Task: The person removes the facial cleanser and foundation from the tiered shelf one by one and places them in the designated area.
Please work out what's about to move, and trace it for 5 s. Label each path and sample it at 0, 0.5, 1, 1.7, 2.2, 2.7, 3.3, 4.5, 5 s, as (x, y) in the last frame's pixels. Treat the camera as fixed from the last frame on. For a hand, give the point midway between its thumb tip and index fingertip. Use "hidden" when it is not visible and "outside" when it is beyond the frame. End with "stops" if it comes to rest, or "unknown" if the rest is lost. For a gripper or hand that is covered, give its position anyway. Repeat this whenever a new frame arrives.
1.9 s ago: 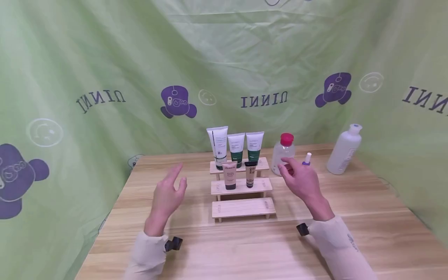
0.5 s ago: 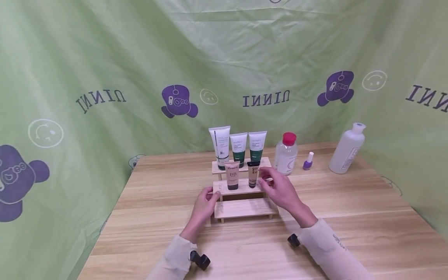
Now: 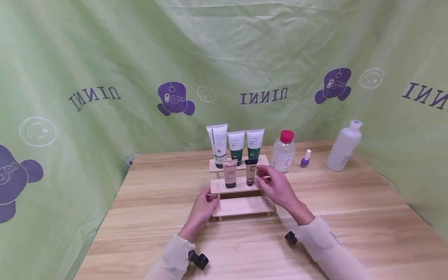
slim beige foundation tube with black cap: (251, 172) (249, 172) (250, 173) (289, 173) (297, 184) (299, 194) (297, 196) (304, 203) (304, 203)
right hand: (257, 174) (251, 171) (250, 174) (289, 172) (297, 181) (299, 193) (298, 191) (302, 186) (279, 163)

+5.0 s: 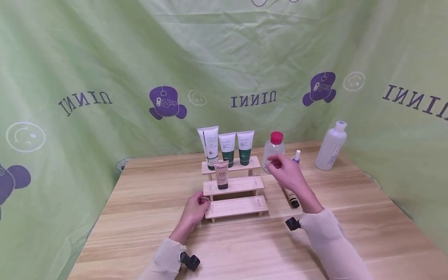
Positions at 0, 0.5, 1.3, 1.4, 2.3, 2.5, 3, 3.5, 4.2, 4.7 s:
pink BB cream tube: (222, 175) (222, 175) (222, 175) (222, 175) (222, 174) (225, 172) (243, 164) (266, 160) (289, 165) (297, 172)
right hand: (269, 163) (239, 163) (223, 178) (222, 179) (222, 179) (224, 176) (242, 169) (265, 164) (289, 171) (297, 177)

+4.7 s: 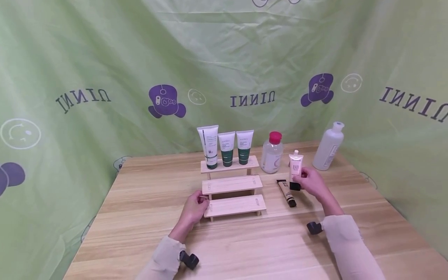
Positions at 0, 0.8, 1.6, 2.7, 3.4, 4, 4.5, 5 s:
pink BB cream tube: (295, 172) (297, 183) (298, 187) stops
right hand: (296, 177) (300, 191) (301, 195) (305, 194) (299, 177) (271, 152) (257, 151) (248, 150)

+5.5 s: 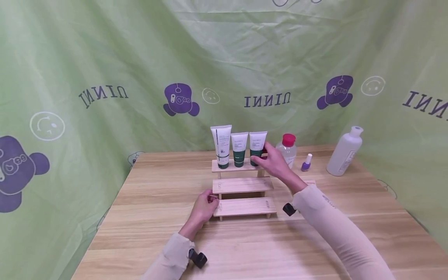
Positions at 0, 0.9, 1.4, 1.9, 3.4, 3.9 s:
white and green cleanser tube: (257, 148) (263, 149) (281, 153) (303, 155) (329, 187) (321, 191)
right hand: (255, 152) (261, 152) (279, 156) (302, 159) (328, 191) (330, 191)

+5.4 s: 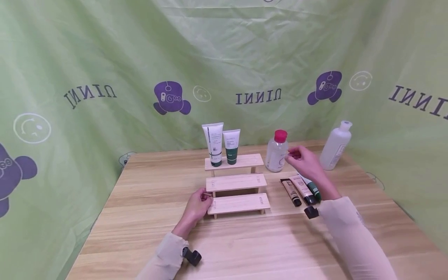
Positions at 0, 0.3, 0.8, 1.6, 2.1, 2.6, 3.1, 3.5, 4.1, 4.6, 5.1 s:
white and green cleanser tube: (232, 146) (232, 146) (232, 146) (232, 146) (233, 147) (235, 148) (249, 151) (273, 153) (300, 162) (320, 165) (329, 176)
right hand: (289, 154) (273, 146) (243, 146) (230, 150) (232, 151) (234, 151) (248, 155) (272, 157) (300, 168) (319, 169) (330, 181)

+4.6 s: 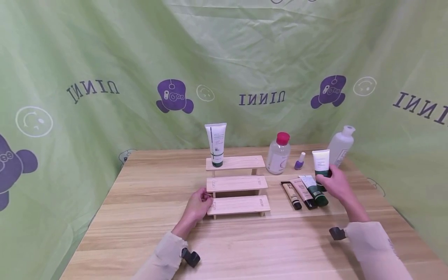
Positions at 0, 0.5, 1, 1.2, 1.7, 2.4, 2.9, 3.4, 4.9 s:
white and green cleanser tube: (322, 169) (331, 180) (331, 185) (329, 185) (327, 186) (327, 187) (326, 188) (328, 192) (328, 192)
right hand: (321, 173) (332, 185) (332, 191) (331, 191) (329, 192) (331, 193) (332, 189) (315, 162) (219, 147)

